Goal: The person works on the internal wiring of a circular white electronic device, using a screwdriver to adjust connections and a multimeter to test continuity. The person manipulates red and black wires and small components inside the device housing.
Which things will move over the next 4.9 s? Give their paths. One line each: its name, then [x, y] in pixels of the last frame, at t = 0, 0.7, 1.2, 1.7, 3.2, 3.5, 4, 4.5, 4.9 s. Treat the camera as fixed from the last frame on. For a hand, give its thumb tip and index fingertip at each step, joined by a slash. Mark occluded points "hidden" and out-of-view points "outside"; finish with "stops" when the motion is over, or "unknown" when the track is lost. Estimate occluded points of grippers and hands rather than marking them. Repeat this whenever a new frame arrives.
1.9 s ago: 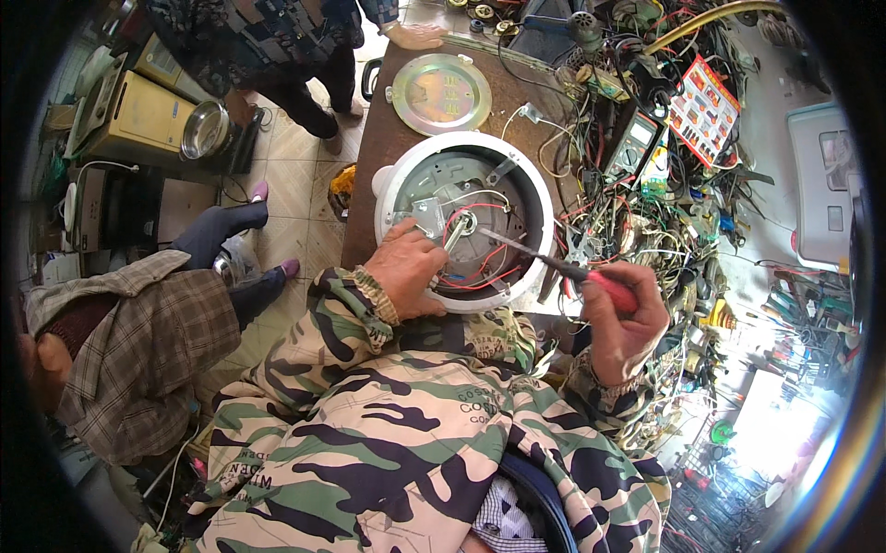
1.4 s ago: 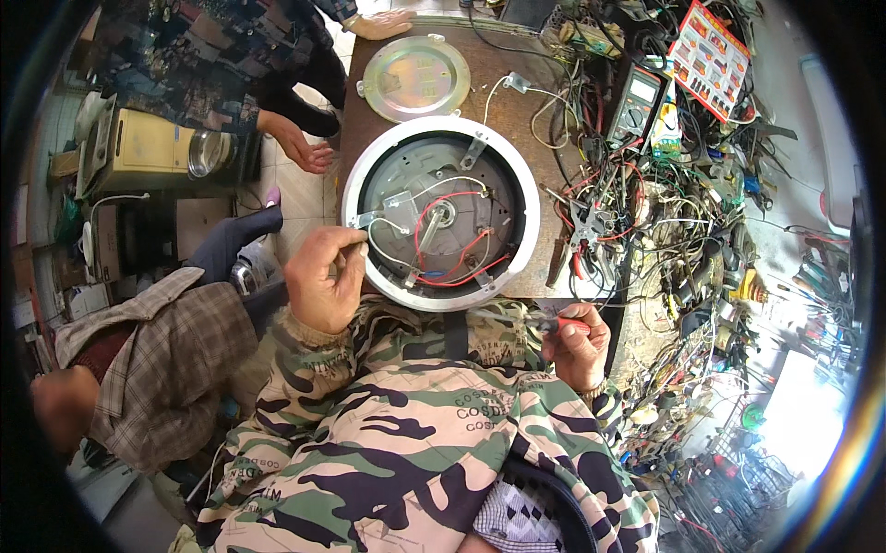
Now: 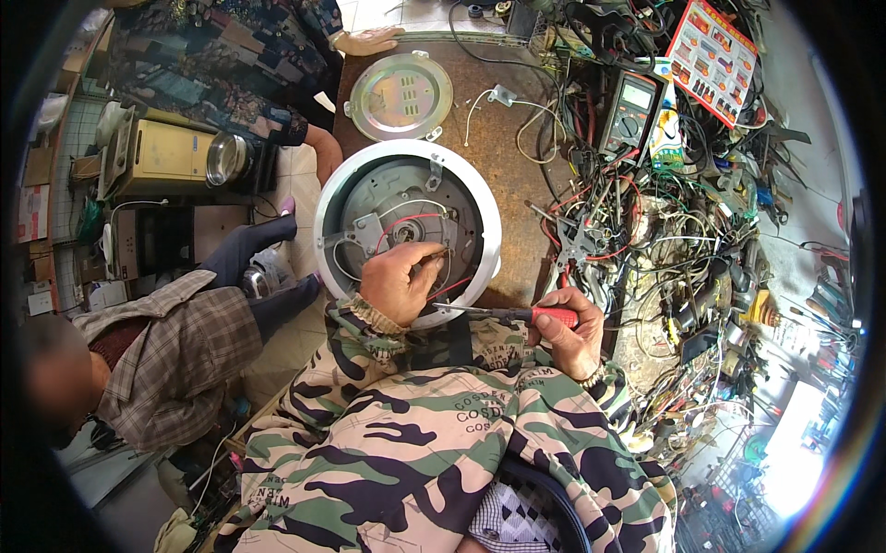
red and black handled screwdriver: [515, 314] [467, 253] [408, 245] [402, 241] [406, 227] [394, 235] [423, 233] [539, 257] [539, 239]
left hand: [439, 263]/[439, 248] [433, 282]/[431, 273] [430, 289]/[427, 278] [435, 292]/[434, 280] [438, 277]/[440, 265] [441, 277]/[441, 268] [441, 277]/[442, 265] [424, 274]/[421, 266] [417, 275]/[415, 267]
right hand: [539, 317]/[539, 305] [468, 281]/[467, 269] [456, 274]/[466, 269] [461, 271]/[477, 265] [466, 268]/[464, 254] [458, 267]/[461, 259] [470, 258]/[478, 258] [512, 268]/[525, 259] [571, 285]/[587, 277]

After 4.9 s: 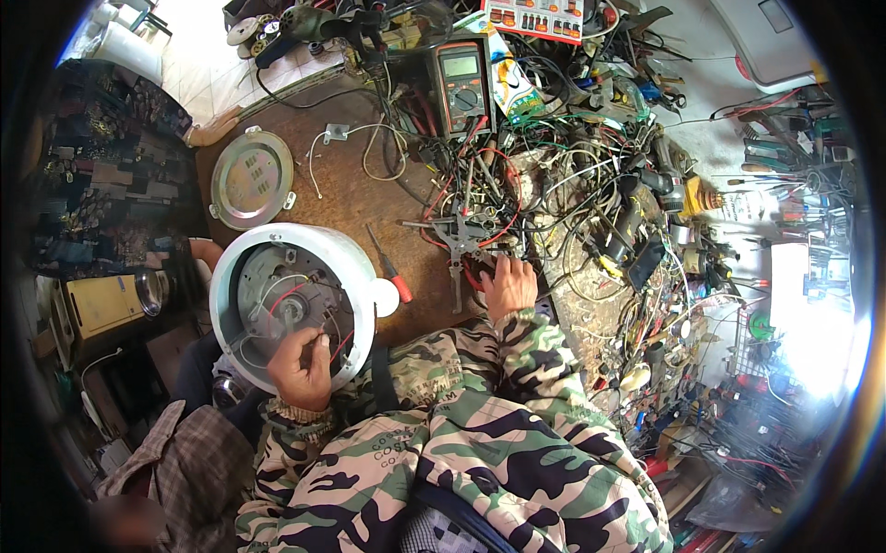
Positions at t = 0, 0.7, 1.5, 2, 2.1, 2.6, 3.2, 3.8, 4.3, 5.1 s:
red-handled needle-nose pliers: [476, 274] [479, 264] [497, 235] [467, 267] [433, 313] [391, 341] [393, 338] [385, 343] [396, 335] [389, 326]
left hand: [321, 339]/[315, 333] [324, 337]/[318, 330] [328, 331]/[321, 324] [329, 334]/[322, 328] [330, 334]/[323, 330] [336, 335]/[327, 331] [338, 335]/[329, 331] [341, 327]/[335, 318] [340, 324]/[330, 316] [332, 331]/[324, 316]
right hand: [484, 274]/[496, 260] [465, 288]/[476, 277] [490, 238]/[501, 239] [467, 297]/[450, 288] [433, 324]/[427, 321] [402, 355]/[419, 355] [401, 354]/[411, 359] [393, 339]/[391, 358] [401, 344]/[399, 351] [402, 346]/[405, 340]

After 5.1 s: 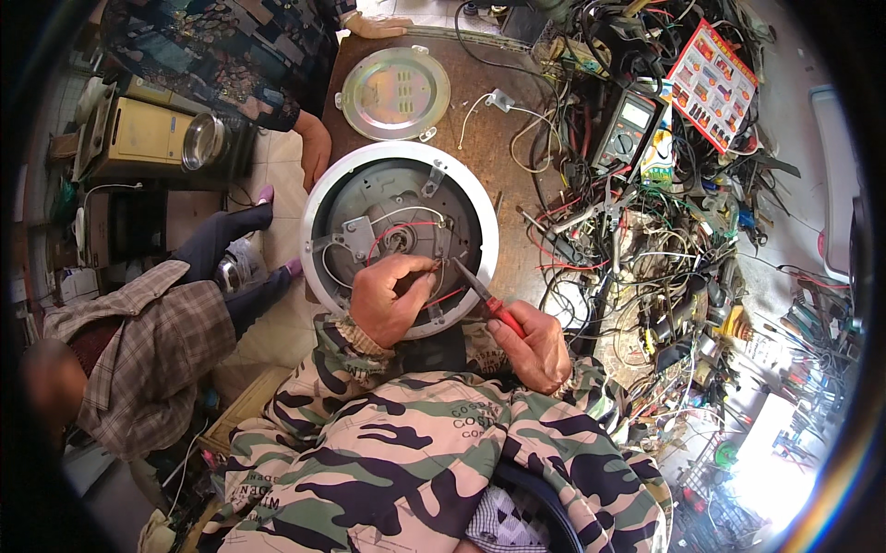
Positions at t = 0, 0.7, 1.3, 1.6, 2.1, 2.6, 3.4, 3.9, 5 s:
red-handled needle-nose pliers: [493, 303] [490, 299] [484, 307] [483, 310] [545, 299] [506, 267] stops
dark metal scissors: hidden hidden hidden hidden hidden hidden [607, 273] [462, 282] [455, 283]
left hand: [430, 280]/[429, 262] [429, 283]/[426, 270] [428, 282]/[426, 271] [427, 283]/[426, 271] [418, 282]/[418, 268] [404, 282]/[402, 272] [410, 277]/[414, 270] [414, 285]/[419, 274] [418, 290]/[419, 281]
right hand: [495, 326]/[495, 321] [492, 323]/[495, 313] [488, 330]/[491, 318] [487, 332]/[492, 320] [534, 309]/[539, 309] [540, 270]/[547, 259] [604, 291]/[609, 278] [489, 317]/[490, 270] [490, 307]/[485, 279]

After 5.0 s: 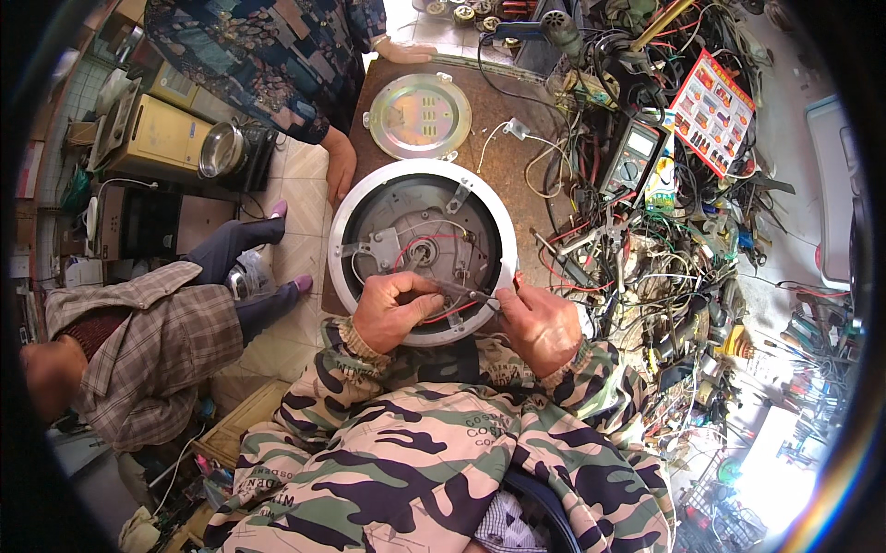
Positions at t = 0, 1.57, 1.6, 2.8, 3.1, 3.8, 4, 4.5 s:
dark metal scissors: [473, 294] [470, 332] [470, 332] [469, 327] [467, 327] [566, 266] [561, 266] [550, 275]
left hand: [439, 300]/[440, 291] [437, 298]/[437, 291] [438, 298]/[437, 291] [435, 297]/[437, 290] [436, 297]/[439, 292] [451, 290]/[452, 281] stops
right hand: [505, 318]/[502, 291] [483, 377]/[475, 365] [483, 377]/[475, 365] [485, 369]/[472, 359] [482, 370]/[471, 361] [559, 304]/[572, 291] [558, 301]/[565, 286] [546, 289]/[555, 277]

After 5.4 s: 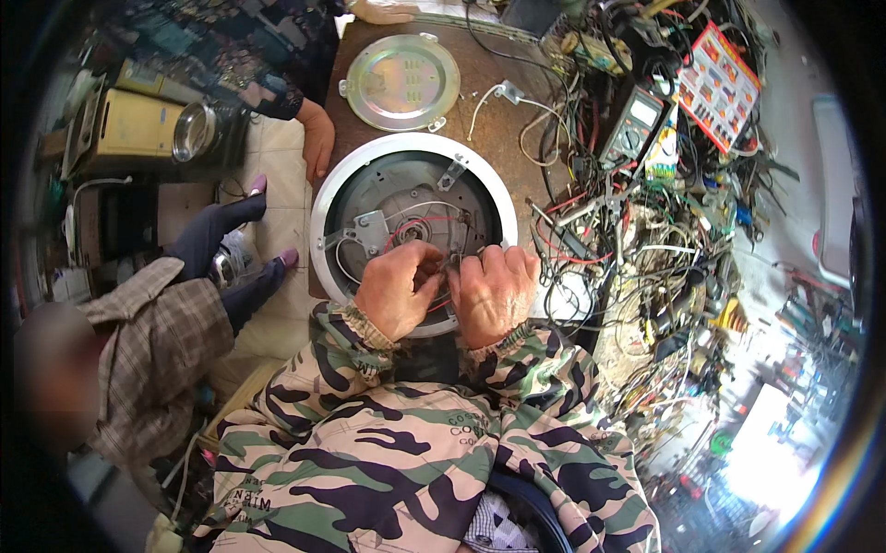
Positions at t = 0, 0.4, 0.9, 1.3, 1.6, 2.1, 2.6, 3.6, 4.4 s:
left hand: [437, 277]/[435, 253] [438, 274]/[445, 254] [439, 275]/[447, 259] [439, 280]/[437, 272] [438, 278]/[435, 272] [438, 276]/[437, 270] [436, 285]/[443, 278] stops

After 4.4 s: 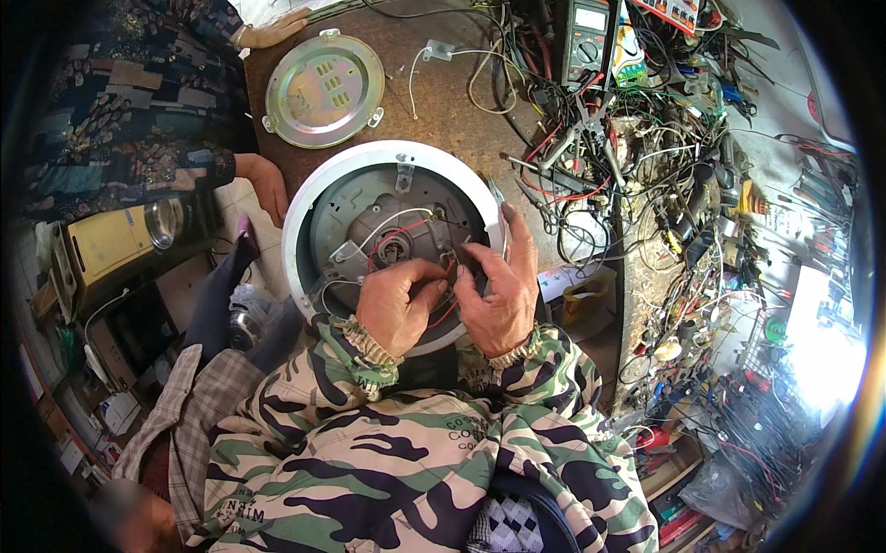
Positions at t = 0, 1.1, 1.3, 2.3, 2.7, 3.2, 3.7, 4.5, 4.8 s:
right hand: [465, 271]/[472, 248] [463, 272]/[464, 265] [460, 273]/[461, 265] [487, 272]/[485, 258] [502, 256]/[497, 232] [485, 257]/[477, 241] [464, 267]/[467, 259] [492, 249]/[483, 234] [494, 255]/[487, 242]

